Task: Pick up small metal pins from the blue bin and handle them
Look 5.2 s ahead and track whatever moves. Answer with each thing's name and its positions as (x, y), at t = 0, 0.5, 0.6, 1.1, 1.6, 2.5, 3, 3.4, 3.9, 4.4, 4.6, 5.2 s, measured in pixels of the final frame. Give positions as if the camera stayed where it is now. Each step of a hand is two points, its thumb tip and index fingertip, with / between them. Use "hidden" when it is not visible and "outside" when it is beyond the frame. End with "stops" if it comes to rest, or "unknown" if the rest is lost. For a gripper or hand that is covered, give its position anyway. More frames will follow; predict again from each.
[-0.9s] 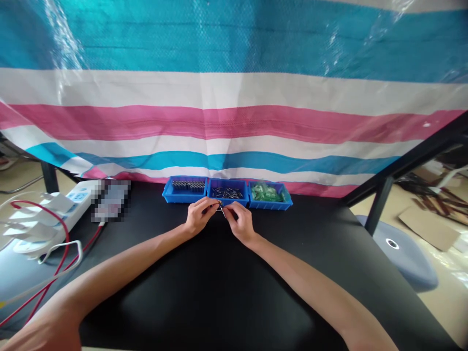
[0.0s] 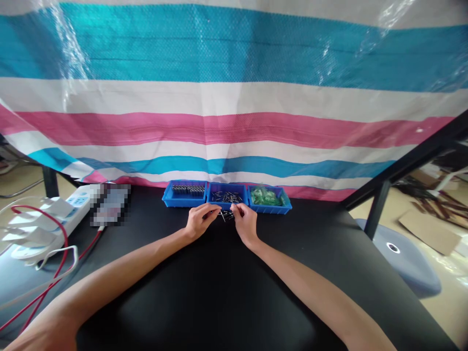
small metal pin: hidden hidden hidden hidden hidden (218, 219) (222, 211) stops
left hand: (218, 211)/(221, 209) (219, 211)/(221, 210) (218, 212)/(221, 210) (217, 212)/(220, 209) (215, 211)/(217, 208) (214, 210)/(217, 208) (215, 210)/(218, 204) (219, 212)/(221, 207) (217, 210)/(217, 209) (210, 207)/(214, 203) (210, 208)/(216, 201) (211, 207)/(218, 198)
right hand: (234, 205)/(232, 213) (233, 205)/(231, 213) (233, 205)/(230, 213) (228, 210)/(225, 214) (223, 217)/(220, 215) (221, 219)/(221, 221) (225, 213)/(222, 215) (227, 212)/(223, 214) (227, 211)/(224, 213) (226, 211)/(223, 212) stops

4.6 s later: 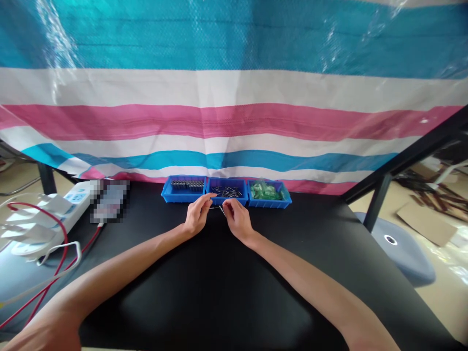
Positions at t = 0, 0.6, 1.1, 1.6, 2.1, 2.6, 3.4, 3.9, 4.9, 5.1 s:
left hand: (209, 203)/(215, 196) (210, 202)/(217, 193) (213, 203)/(214, 198) (214, 203)/(212, 200) (214, 203)/(211, 200) (217, 208)/(216, 205) (217, 205)/(215, 198) (219, 207)/(219, 207) stops
right hand: (226, 206)/(223, 207) (225, 207)/(221, 204) (225, 209)/(221, 196) (223, 211)/(219, 197) (224, 211)/(220, 195) (222, 212)/(219, 195) (226, 209)/(219, 206) (229, 207)/(222, 203) (230, 208)/(225, 197) (230, 208)/(224, 198)

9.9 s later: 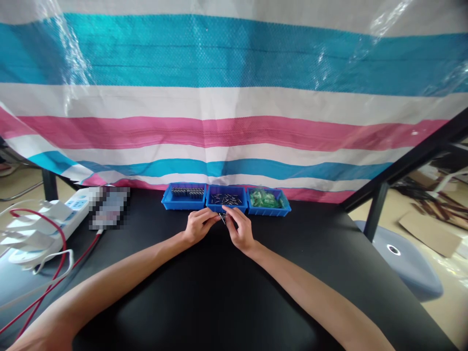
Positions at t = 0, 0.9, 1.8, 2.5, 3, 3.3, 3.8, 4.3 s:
left hand: (218, 218)/(219, 218) (218, 213)/(219, 214) (213, 210)/(218, 209) (216, 212)/(218, 206) (216, 213)/(217, 208) (216, 211)/(217, 207) (217, 212)/(218, 209) (210, 210)/(215, 208)
right hand: (228, 217)/(221, 207) (228, 215)/(223, 215) (226, 214)/(224, 223) (226, 215)/(221, 212) (223, 217)/(219, 215) (224, 216)/(220, 218) (223, 217)/(220, 220) (222, 216)/(222, 225)

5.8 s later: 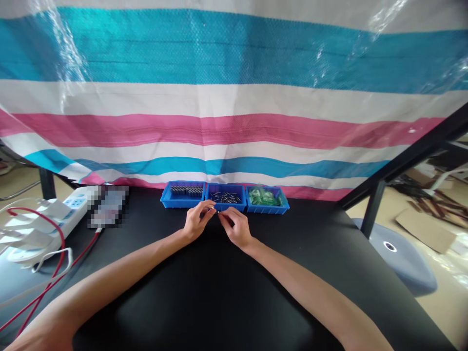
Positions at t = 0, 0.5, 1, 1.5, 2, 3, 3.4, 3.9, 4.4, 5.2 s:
small metal pin: (218, 211) (218, 211) (225, 202) (231, 199) (230, 203) hidden hidden hidden hidden hidden
right hand: (222, 216)/(218, 217) (222, 216)/(217, 217) (226, 211)/(223, 215) (230, 206)/(227, 212) (230, 206)/(228, 214) (227, 208)/(224, 214) (221, 217)/(219, 214) (222, 219)/(222, 219) (223, 219)/(223, 220) (226, 213)/(222, 214)

